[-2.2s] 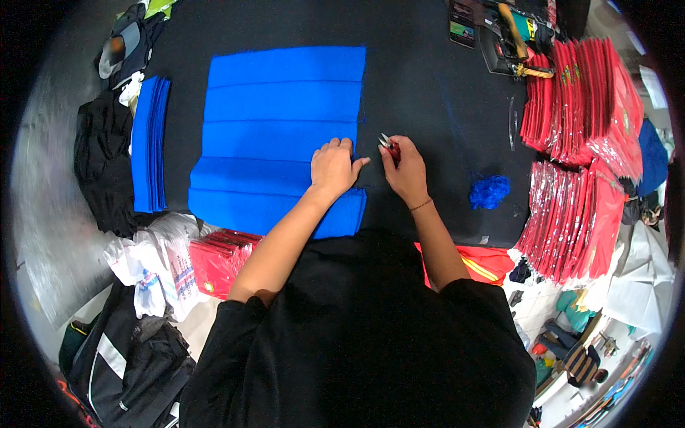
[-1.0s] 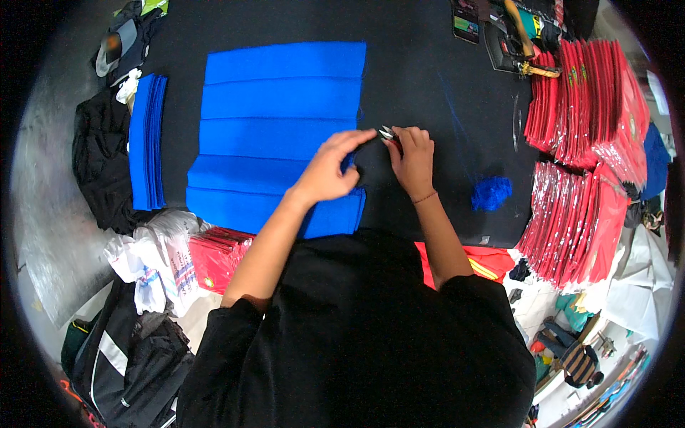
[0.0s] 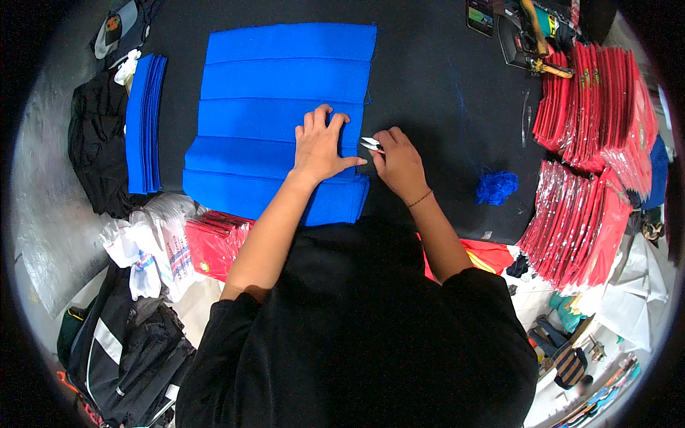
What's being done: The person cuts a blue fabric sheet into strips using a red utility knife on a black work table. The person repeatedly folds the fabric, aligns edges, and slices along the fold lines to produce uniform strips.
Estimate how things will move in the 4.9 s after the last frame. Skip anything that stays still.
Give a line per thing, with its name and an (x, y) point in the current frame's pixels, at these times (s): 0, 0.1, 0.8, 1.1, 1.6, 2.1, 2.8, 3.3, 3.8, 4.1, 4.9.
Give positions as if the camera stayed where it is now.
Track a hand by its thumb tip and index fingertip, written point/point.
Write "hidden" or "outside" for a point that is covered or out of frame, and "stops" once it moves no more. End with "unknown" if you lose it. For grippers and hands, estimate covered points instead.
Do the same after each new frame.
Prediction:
red thread snips: (375, 147) (373, 149) (367, 156) (372, 152) (394, 139) (392, 147) (366, 152) (367, 155) (369, 152) (364, 150) (356, 146)
left hand: (356, 161)/(347, 120) (358, 161)/(346, 119) (337, 157)/(338, 122) (348, 158)/(357, 140) (351, 156)/(359, 145) (360, 132)/(358, 137) (369, 129)/(365, 136) (370, 128)/(360, 135) (356, 120)/(344, 124) (353, 118)/(345, 123) (351, 116)/(348, 122)
right hand: (374, 154)/(377, 139) (377, 153)/(377, 139) (361, 157)/(368, 152) (361, 158)/(370, 152) (375, 147)/(384, 142) (375, 149)/(389, 141) (359, 152)/(367, 145) (344, 155)/(357, 154) (337, 145)/(342, 140) (337, 145)/(348, 133) (336, 146)/(342, 138)

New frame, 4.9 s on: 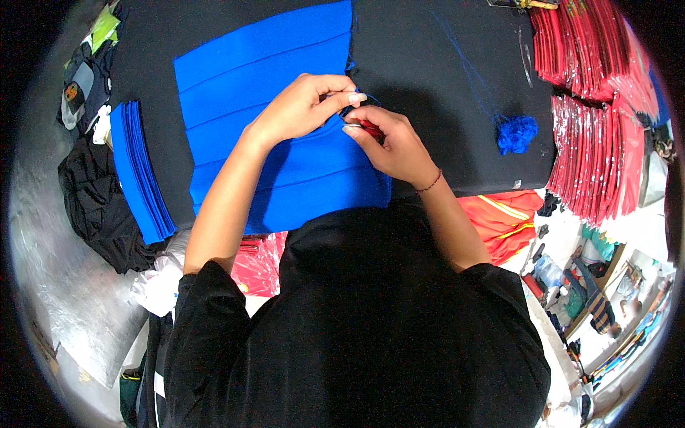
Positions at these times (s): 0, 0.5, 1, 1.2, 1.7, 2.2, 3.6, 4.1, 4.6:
red thread snips: (366, 127) (367, 126) (367, 127) (366, 126) (375, 128) stops
blue thread strand: (370, 98) (370, 98) (370, 98) (369, 99) (366, 99) (363, 99) (381, 150) (380, 155) (422, 128)
left hand: (354, 98)/(352, 105) (360, 98)/(351, 106) (357, 99)/(353, 106) (358, 98)/(354, 105) (360, 97)/(358, 101) (359, 107)/(354, 100) (352, 176)/(328, 138) (358, 180)/(328, 139) (358, 179)/(326, 138)
right hand: (348, 134)/(352, 124) (349, 134)/(352, 125) (348, 132)/(352, 124) (348, 131)/(352, 124) (366, 134)/(371, 118) (367, 100)/(363, 100) (376, 159)/(383, 153) (374, 162)/(379, 155) (440, 110)/(432, 117)

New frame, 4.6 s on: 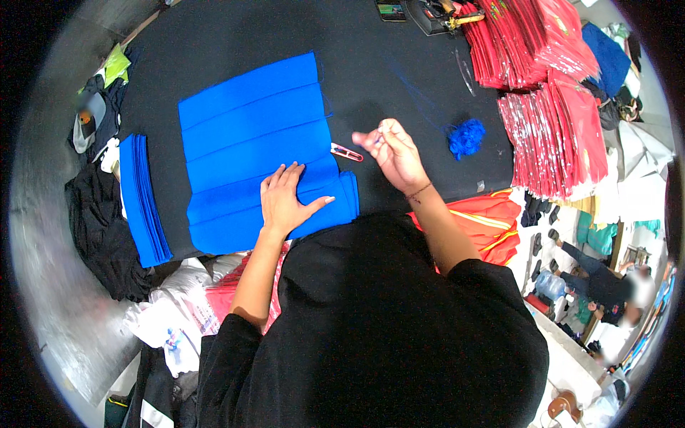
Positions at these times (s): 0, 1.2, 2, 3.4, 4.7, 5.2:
blue thread strand: (375, 142) (381, 164) hidden hidden (345, 146) (354, 139)
left hand: (330, 198)/(301, 167) (305, 188)/(285, 162) (254, 177)/(237, 170) (301, 180)/(293, 164) (245, 177)/(213, 184) (243, 178)/(212, 187)
right hand: (387, 125)/(381, 132) (397, 178)/(404, 163) (358, 167)/(365, 156) (341, 138)/(358, 129) (346, 137)/(349, 145) (400, 176)/(408, 155)

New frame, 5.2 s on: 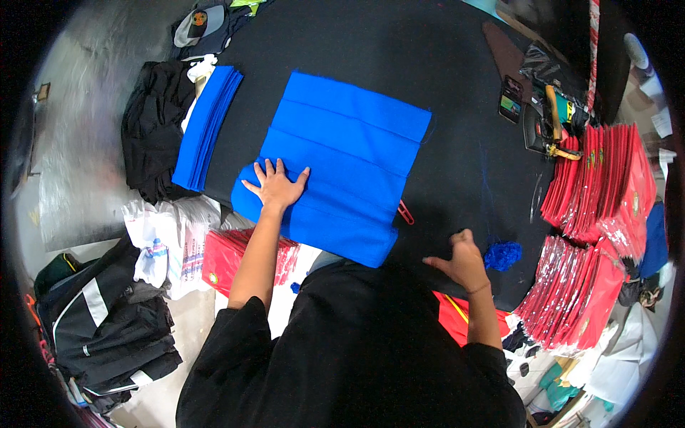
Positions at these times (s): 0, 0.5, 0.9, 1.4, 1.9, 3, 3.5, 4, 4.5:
blue thread strand: (417, 205) (427, 205) (459, 234) (423, 204) (454, 235) (435, 236) (428, 221) (478, 247) (491, 251)
right hand: (433, 255)/(450, 242) (436, 196)/(433, 212) (448, 241)/(459, 239) (432, 193)/(430, 205) (442, 254)/(454, 252) (427, 242)/(440, 236) (445, 196)/(447, 213) (498, 220)/(498, 237) (510, 225)/(510, 243)

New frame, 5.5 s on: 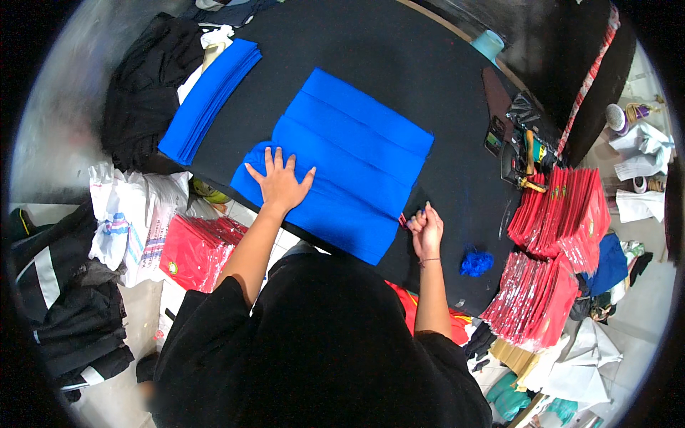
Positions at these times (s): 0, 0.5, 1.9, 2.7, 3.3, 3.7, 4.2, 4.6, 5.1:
blue thread strand: (414, 221) (392, 222) (390, 228) (413, 223) hidden hidden hidden hidden hidden
left hand: (312, 171)/(291, 156) (253, 159)/(251, 157) (272, 141)/(264, 140) (283, 152)/(268, 150) (275, 149)/(269, 149) (280, 149)/(276, 149) (268, 145)/(255, 143) (271, 148)/(258, 147) (278, 151)/(262, 147)
right hand: (430, 203)/(426, 218) (378, 221)/(391, 221) (375, 226)/(387, 222) (421, 206)/(413, 218) (383, 217)/(395, 213) (389, 215)/(389, 212) (379, 213)/(389, 212) (392, 218)/(402, 221) (390, 215)/(401, 216)

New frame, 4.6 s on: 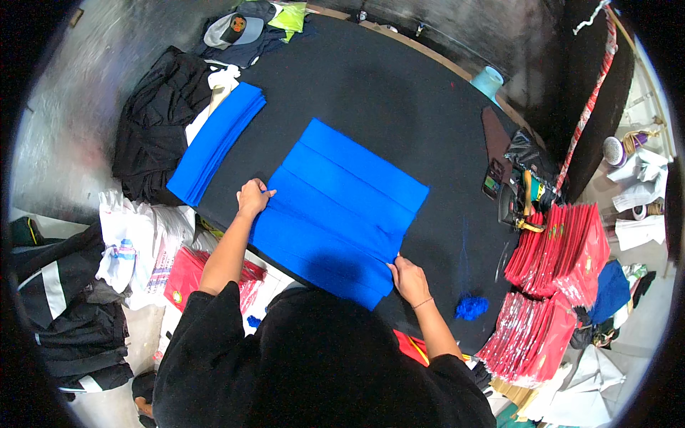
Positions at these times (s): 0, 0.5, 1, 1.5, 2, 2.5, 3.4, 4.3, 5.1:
blue thread strand: hidden hidden hidden hidden hidden hidden (410, 269) (472, 309) (461, 318)
left hand: (274, 193)/(262, 192) (281, 198)/(265, 193) (279, 196)/(266, 194) (281, 202)/(279, 201) (288, 180)/(273, 171) unknown
right hand: (388, 266)/(398, 268) (386, 263)/(397, 264) (382, 255)/(393, 261) (366, 252)/(377, 256) (374, 255)/(385, 258) (403, 279)/(414, 281) (407, 268)/(410, 271) (473, 308)/(475, 305) (477, 323)/(488, 311)

